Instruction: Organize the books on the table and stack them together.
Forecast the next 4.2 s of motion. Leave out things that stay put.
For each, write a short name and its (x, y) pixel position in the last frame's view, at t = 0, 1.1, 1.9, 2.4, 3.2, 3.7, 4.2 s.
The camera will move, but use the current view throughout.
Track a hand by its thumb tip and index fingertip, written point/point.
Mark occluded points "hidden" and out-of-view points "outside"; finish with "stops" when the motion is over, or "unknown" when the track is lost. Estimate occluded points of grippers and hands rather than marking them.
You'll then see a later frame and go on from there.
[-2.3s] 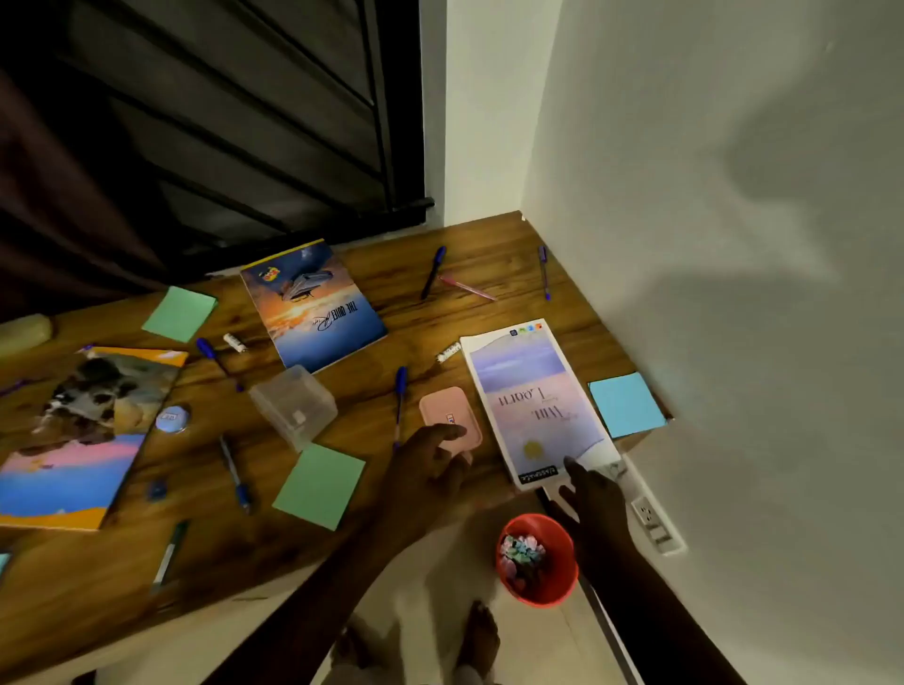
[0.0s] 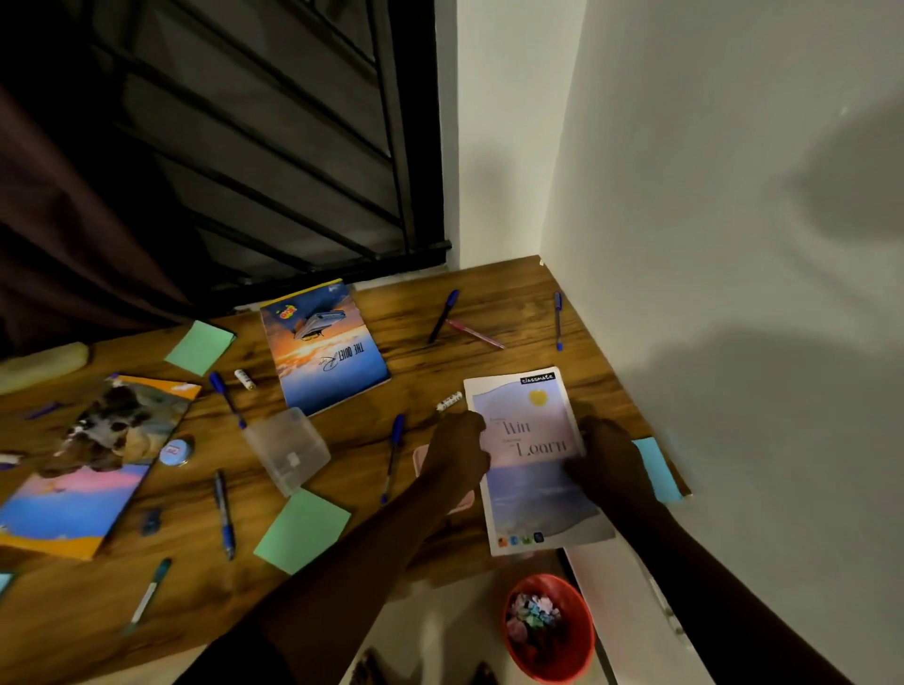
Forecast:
blue sunset car notebook: (323, 347) (311, 338) (385, 297) (528, 401) (533, 453) (531, 451) (495, 445)
left hand: (487, 454)/(479, 428) (311, 392)/(305, 379) (331, 282)/(346, 257) (459, 378)/(463, 370) (478, 446)/(472, 436) (476, 431)/(465, 424) (307, 390)/(303, 393)
right hand: (571, 456)/(574, 439) (359, 380)/(372, 351) (430, 260)/(420, 248) (601, 370)/(604, 366) (579, 432)/(577, 418) (558, 409)/(561, 405) (367, 377)/(370, 363)

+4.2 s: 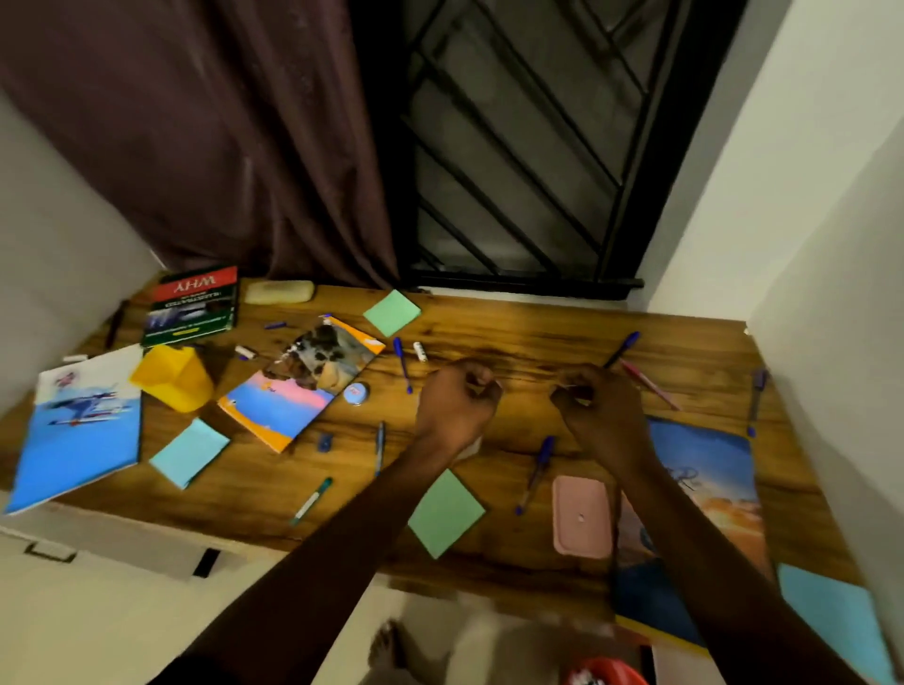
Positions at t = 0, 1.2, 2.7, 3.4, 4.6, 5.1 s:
orange-edged rocky landscape notebook: (304, 380) (297, 378) (524, 356) (700, 530) stops
left hand: (497, 385)/(492, 386) (266, 415)/(253, 406) (484, 404)/(475, 369) (626, 509)/(642, 469) (587, 445)/(587, 437) (303, 433)/(305, 424)
right hand: (554, 393)/(558, 380) (341, 347)/(362, 326) (583, 432)/(594, 400) (769, 563)/(767, 556) (629, 469)/(627, 458) (350, 431)/(354, 424)

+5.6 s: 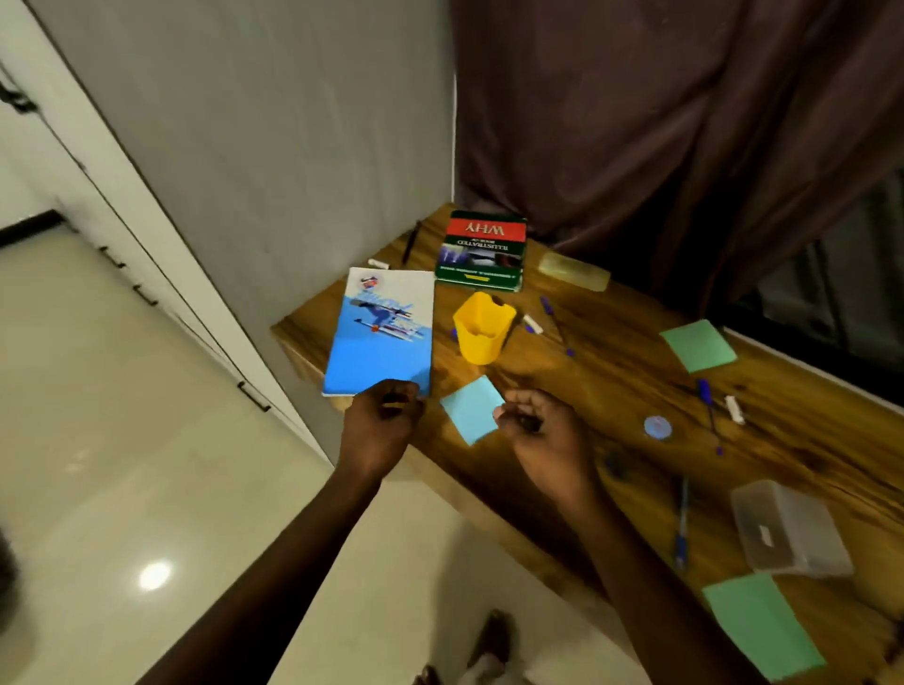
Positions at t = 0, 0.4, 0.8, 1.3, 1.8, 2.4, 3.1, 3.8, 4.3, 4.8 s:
blue and white Alpine skiing notebook: (383, 331) (387, 328) (388, 330) (388, 300) (463, 362) (777, 621) outside outside outside outside
left hand: (419, 398)/(414, 393) (351, 368)/(341, 355) (332, 378)/(330, 363) (340, 361)/(336, 345) (432, 308)/(441, 246) (742, 516)/(748, 526) outside outside outside outside
right hand: (497, 413)/(503, 398) (424, 373)/(438, 360) (411, 374)/(432, 362) (411, 329)/(416, 316) (508, 318)/(511, 306) outside outside outside outside outside

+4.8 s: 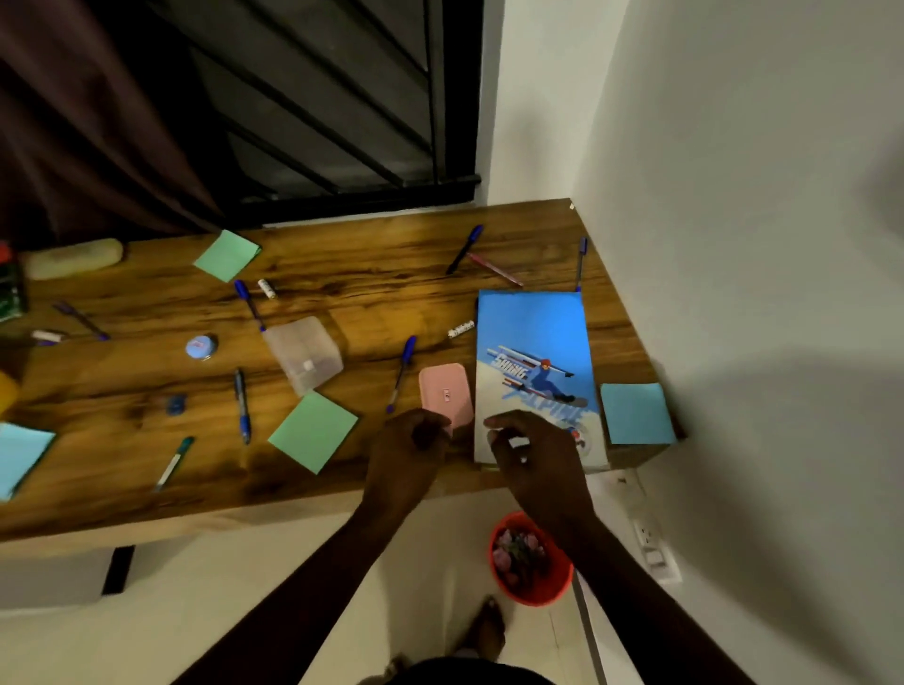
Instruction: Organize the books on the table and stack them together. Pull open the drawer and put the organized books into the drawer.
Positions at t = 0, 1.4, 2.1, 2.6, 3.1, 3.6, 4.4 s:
wooden desk drawer: (473, 482) (455, 491) (441, 519) (449, 560) (453, 578) (468, 573) (468, 573)
left hand: (449, 430)/(452, 426) (349, 527)/(346, 519) (353, 531)/(351, 528) (376, 616)/(367, 622) (427, 599)/(427, 602) (487, 442)/(486, 427) (507, 412)/(493, 404)
right hand: (493, 438)/(487, 424) (500, 495)/(471, 494) (443, 520)/(447, 511) (442, 612)/(470, 586) (461, 660)/(481, 665) (599, 452)/(614, 445) (593, 435)/(598, 429)

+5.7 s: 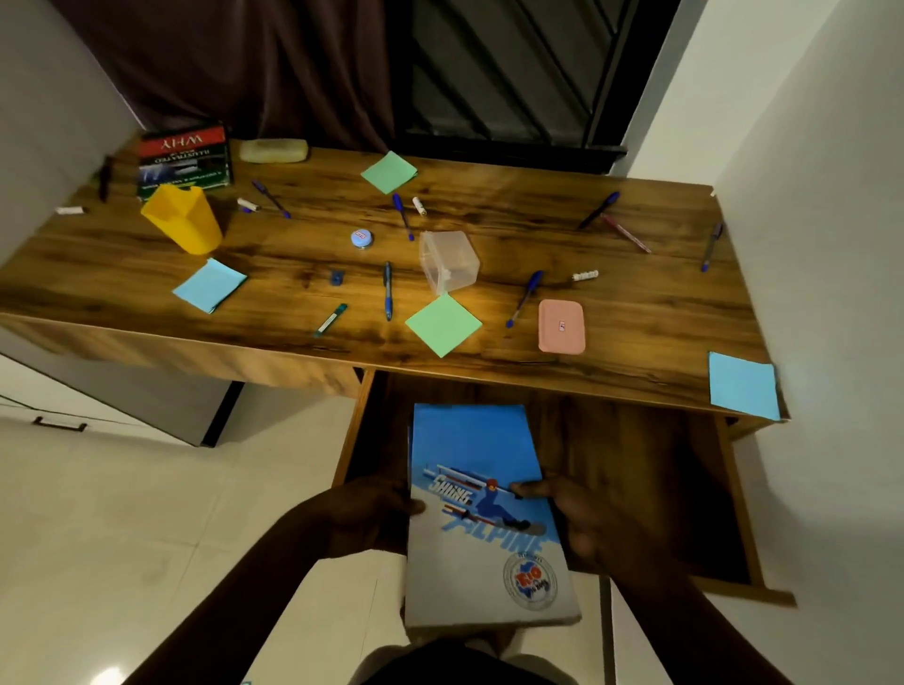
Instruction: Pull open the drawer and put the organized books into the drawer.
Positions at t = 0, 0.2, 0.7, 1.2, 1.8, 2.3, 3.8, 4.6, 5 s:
blue and white Alpine skiing notebook: (483, 506) (472, 477) (461, 448) (458, 449) (447, 444) stops
green and red Illustrated Book of Why: (184, 160) (184, 160) (184, 160) (184, 160) (184, 160) (184, 160) (214, 178) stops
left hand: (424, 509)/(430, 500) (421, 475)/(420, 474) (413, 427)/(409, 422) (424, 433)/(415, 411) (404, 418)/(408, 398) (192, 344)/(201, 344) (127, 175)/(132, 172) (109, 151)/(116, 155) (90, 77)/(96, 64)
right hand: (510, 496)/(502, 486) (497, 466)/(492, 458) (491, 436)/(498, 426) (492, 444)/(500, 419) (458, 426)/(472, 405) (262, 346)/(266, 340) (207, 152)/(218, 165) (167, 135)/(169, 134) (168, 112)/(170, 117)

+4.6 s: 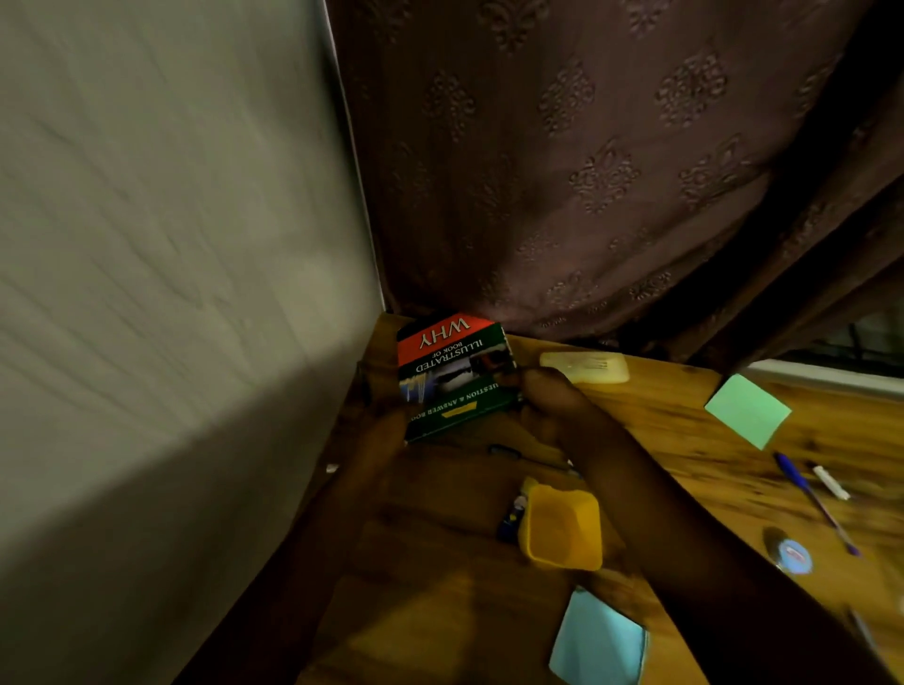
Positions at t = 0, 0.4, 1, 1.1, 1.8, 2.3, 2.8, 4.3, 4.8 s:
green and red Illustrated Book of Why: (455, 373) (504, 410) (761, 637) (850, 684) outside outside outside outside outside
left hand: (421, 407)/(417, 402) (470, 349)/(475, 327) (790, 515)/(768, 516) (847, 551)/(821, 550) outside outside outside outside outside
right hand: (495, 381)/(491, 375) (571, 398)/(556, 394) outside outside outside outside outside outside outside

